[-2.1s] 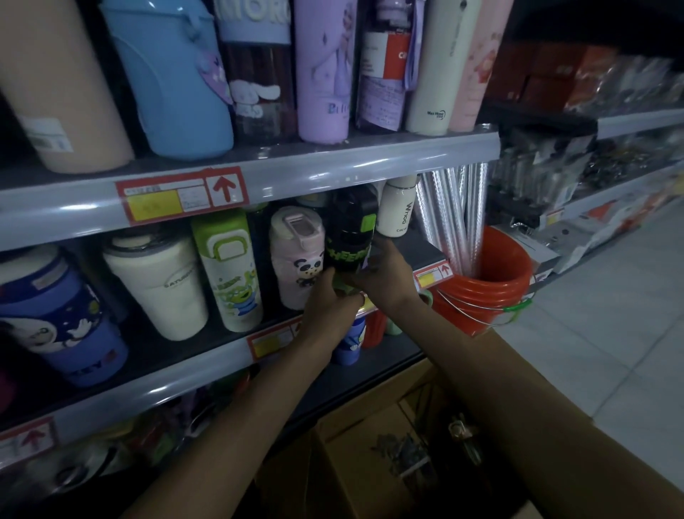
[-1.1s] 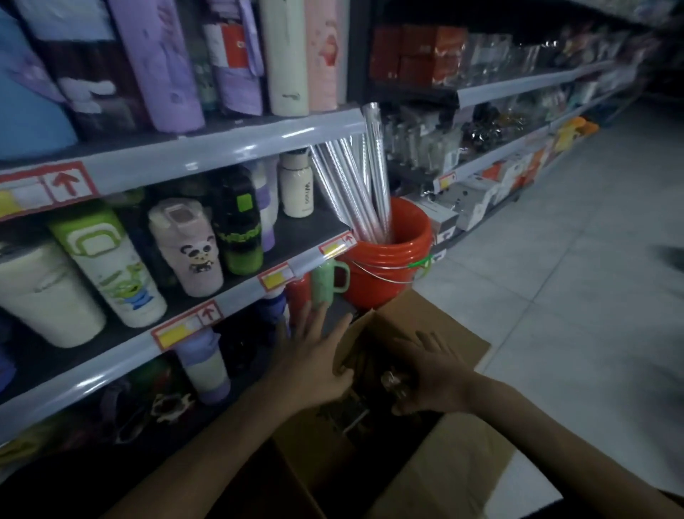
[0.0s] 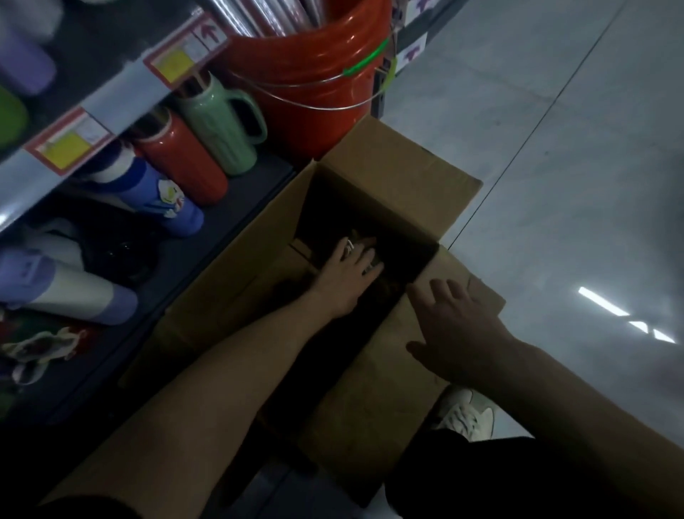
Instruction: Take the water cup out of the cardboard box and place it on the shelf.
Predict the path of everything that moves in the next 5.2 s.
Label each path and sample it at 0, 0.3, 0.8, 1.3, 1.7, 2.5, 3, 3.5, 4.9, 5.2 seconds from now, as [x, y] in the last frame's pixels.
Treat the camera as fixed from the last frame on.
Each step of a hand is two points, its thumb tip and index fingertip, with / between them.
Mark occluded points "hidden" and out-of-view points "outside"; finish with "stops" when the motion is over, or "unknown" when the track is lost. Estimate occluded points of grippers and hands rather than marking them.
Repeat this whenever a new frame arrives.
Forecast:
clear cup with pink and green lid: [353, 253] [353, 253] [341, 260] [295, 251] [188, 229] [126, 144] outside outside outside outside
left hand: [354, 295]/[377, 259] [354, 293]/[384, 266] [353, 293]/[379, 264] [304, 251]/[265, 225] [98, 220]/[122, 200] [2, 171]/[129, 184] outside/[32, 144] outside outside outside
right hand: [404, 340]/[409, 276] [396, 331]/[403, 268] [401, 344]/[403, 295] [356, 345]/[355, 312] [235, 401]/[251, 353] [32, 145]/[91, 136] [11, 42]/outside outside outside/[7, 131] [2, 102]/outside

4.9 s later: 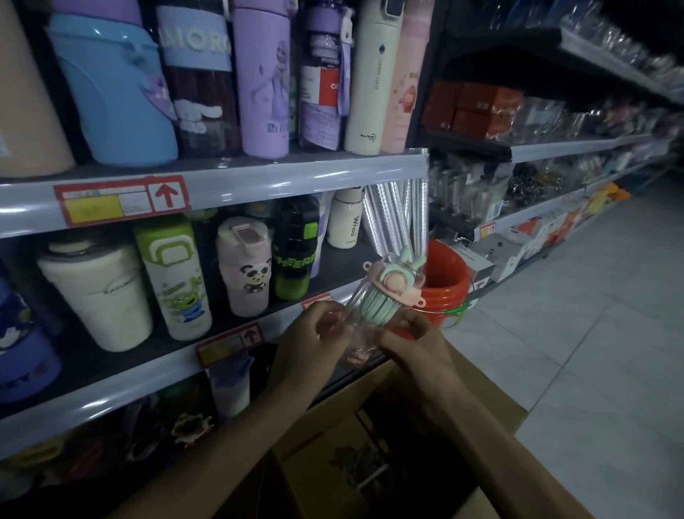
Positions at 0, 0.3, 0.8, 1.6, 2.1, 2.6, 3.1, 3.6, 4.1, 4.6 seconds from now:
clear cup with pink and green lid: [379, 303] [385, 275] [356, 226] [346, 232] stops
left hand: [357, 319]/[351, 314] [376, 297]/[363, 283] [352, 280]/[340, 239] [347, 279]/[338, 248] [369, 306]/[352, 288] [358, 440]/[343, 376] [248, 451]/[239, 370] [0, 472]/[11, 340] unknown
right hand: [367, 338]/[381, 316] [376, 304]/[390, 278] [352, 258]/[361, 231] [345, 258]/[353, 239] [386, 317]/[392, 278] [409, 473]/[407, 396] [314, 460]/[319, 366] [62, 444]/[100, 304] outside outside

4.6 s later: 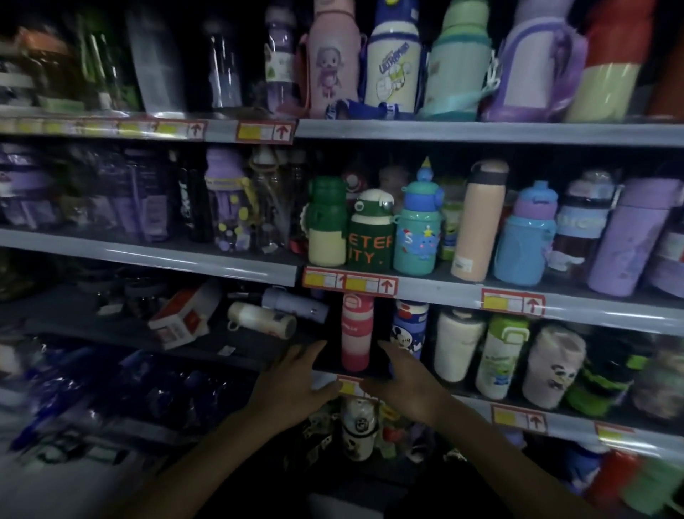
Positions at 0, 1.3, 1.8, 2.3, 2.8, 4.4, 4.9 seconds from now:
pink striped HELLO bottle: [357, 332] [350, 325] [352, 338] [341, 336] [386, 351] hidden hidden
left hand: [344, 380]/[326, 335] [355, 346]/[351, 324] [353, 358]/[342, 331] [317, 344]/[326, 332] [339, 343]/[342, 334] unknown
right hand: [354, 382]/[360, 344] [348, 354]/[363, 339] [350, 358]/[352, 335] [325, 351]/[341, 325] [362, 376]/[374, 354] unknown

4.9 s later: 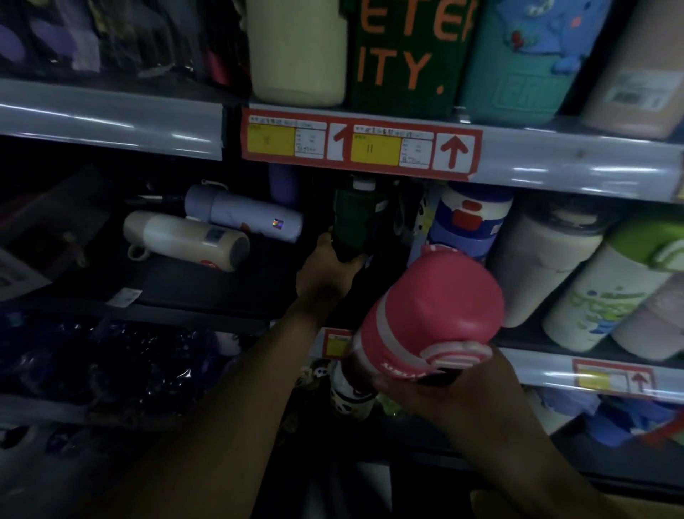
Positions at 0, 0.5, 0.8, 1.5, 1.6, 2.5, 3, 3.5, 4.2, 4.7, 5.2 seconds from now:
pink striped HELLO bottle: hidden [400, 288] [347, 259] [347, 237] [350, 238] [352, 239] [353, 241] [354, 242] stops
blue Mickey Mouse bottle: [465, 227] [465, 227] [465, 227] [465, 227] [465, 227] [465, 227] [465, 227] [465, 227] [465, 227] [465, 227] [517, 251]

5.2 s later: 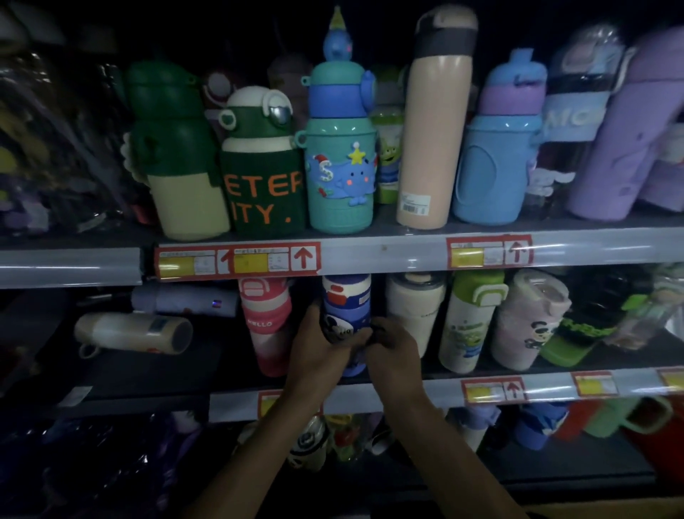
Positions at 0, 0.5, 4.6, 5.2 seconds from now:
blue Mickey Mouse bottle: [346, 321] [318, 349] hidden [320, 317]
left hand: [367, 332]/[339, 299] [344, 377]/[324, 342] unknown
right hand: [367, 349]/[358, 331] [370, 366]/[356, 352] unknown

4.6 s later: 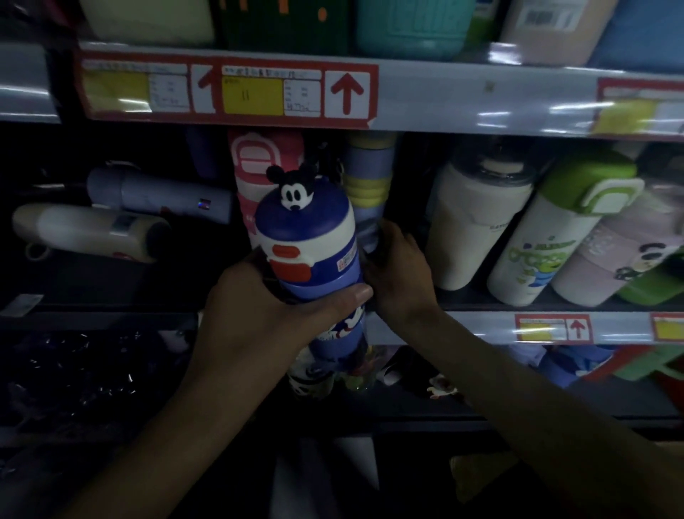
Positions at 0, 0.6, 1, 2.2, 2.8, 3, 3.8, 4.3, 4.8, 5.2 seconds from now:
blue Mickey Mouse bottle: hidden [353, 217] [364, 210] [366, 212] stops
white tumbler with handle: [476, 219] [476, 219] [476, 219] [476, 219] [476, 219] [476, 219] [473, 217] [464, 215] [451, 211] [448, 209]

